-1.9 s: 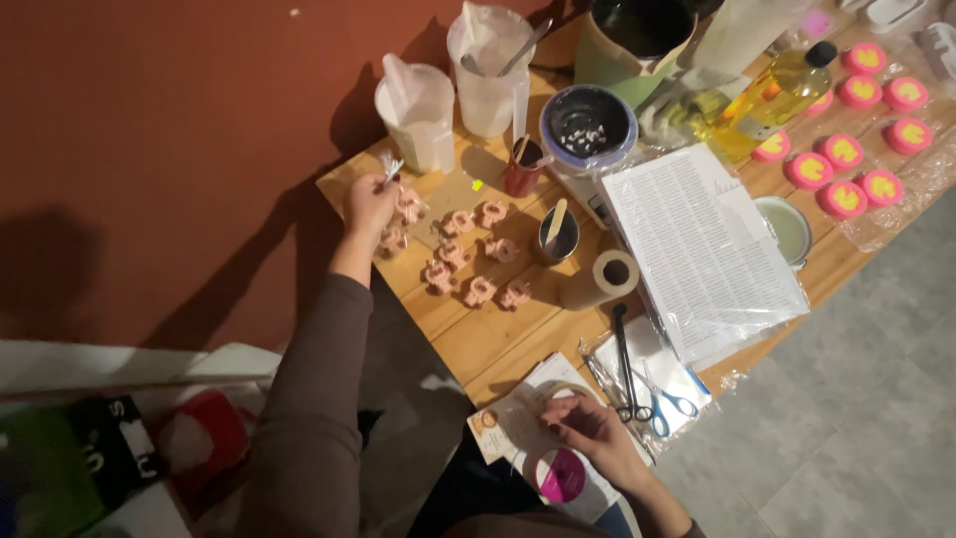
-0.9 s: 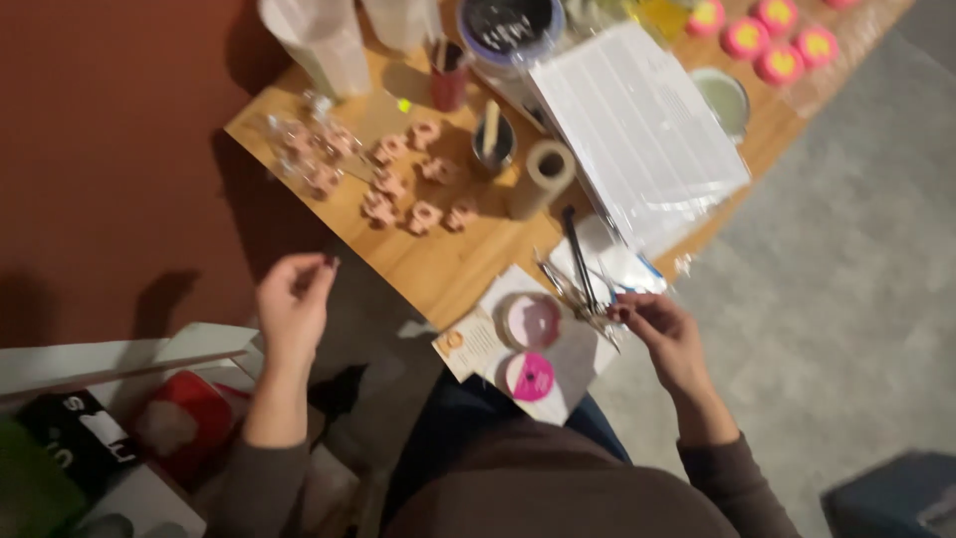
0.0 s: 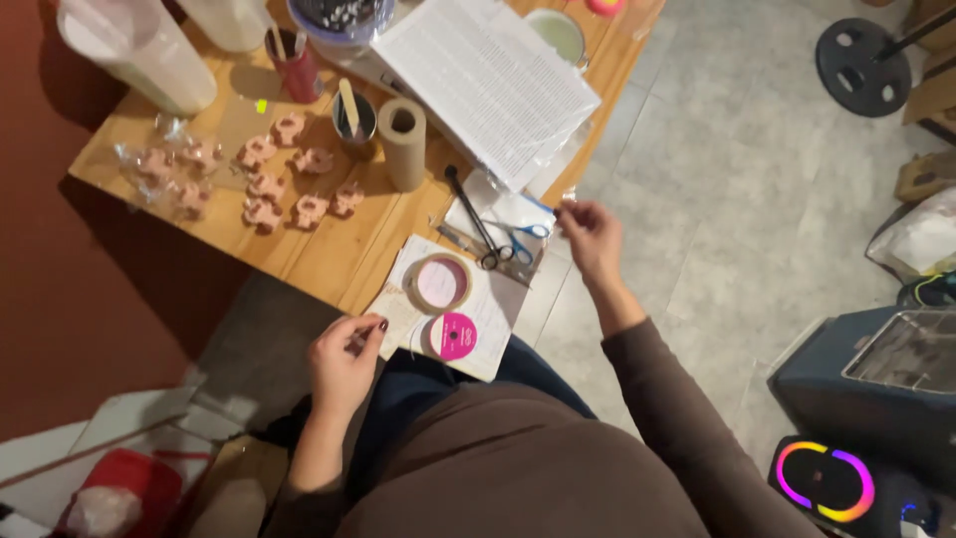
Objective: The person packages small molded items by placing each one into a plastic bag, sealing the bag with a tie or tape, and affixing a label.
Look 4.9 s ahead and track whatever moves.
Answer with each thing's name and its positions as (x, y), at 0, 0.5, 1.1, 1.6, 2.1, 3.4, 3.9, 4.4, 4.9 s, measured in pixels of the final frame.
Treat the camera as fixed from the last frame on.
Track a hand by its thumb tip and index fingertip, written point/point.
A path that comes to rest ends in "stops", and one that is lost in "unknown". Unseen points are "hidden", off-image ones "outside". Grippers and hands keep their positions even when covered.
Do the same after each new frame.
brown cardboard roll: (403, 143) (403, 143) (403, 143) (403, 143) (403, 143) (403, 143) (416, 167) (430, 208) (430, 208)
small clear plastic bag: hidden hidden hidden hidden hidden (506, 218) (556, 200) (538, 200) (491, 300)
left hand: (380, 328)/(378, 321) (364, 313)/(366, 307) (507, 254)/(512, 227) (484, 253)/(478, 228) (483, 256)/(478, 233) (450, 280)/(451, 262) (433, 180)/(397, 141) (422, 225)/(376, 156) (455, 285)/(453, 271)
right hand: (562, 212)/(563, 207) (537, 240)/(545, 224) (523, 261)/(525, 241) (503, 232)/(498, 201) (504, 239)/(497, 215) (521, 226)/(522, 225) (596, 199)/(626, 177) (572, 216)/(599, 174) (535, 281)/(527, 244)

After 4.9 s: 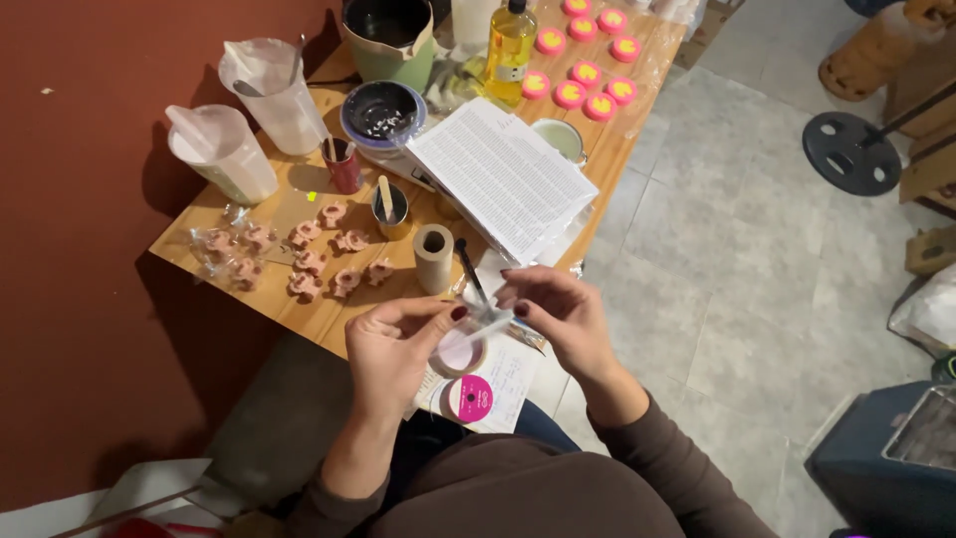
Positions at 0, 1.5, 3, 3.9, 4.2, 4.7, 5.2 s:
small clear plastic bag: (481, 323) (470, 378) (462, 314) (465, 339) (470, 368) (438, 294) (427, 265)
left hand: (450, 310)/(449, 300) (453, 327)/(469, 300) (424, 318)/(453, 299) (399, 336)/(460, 321) (443, 329)/(467, 317) (419, 277)/(423, 267) (409, 251)/(405, 240)
right hand: (517, 307)/(510, 276) (469, 352)/(475, 355) (507, 298)/(499, 301) (533, 303)/(515, 317) (481, 337)/(479, 351) (462, 256)/(454, 257) (446, 239)/(441, 235)

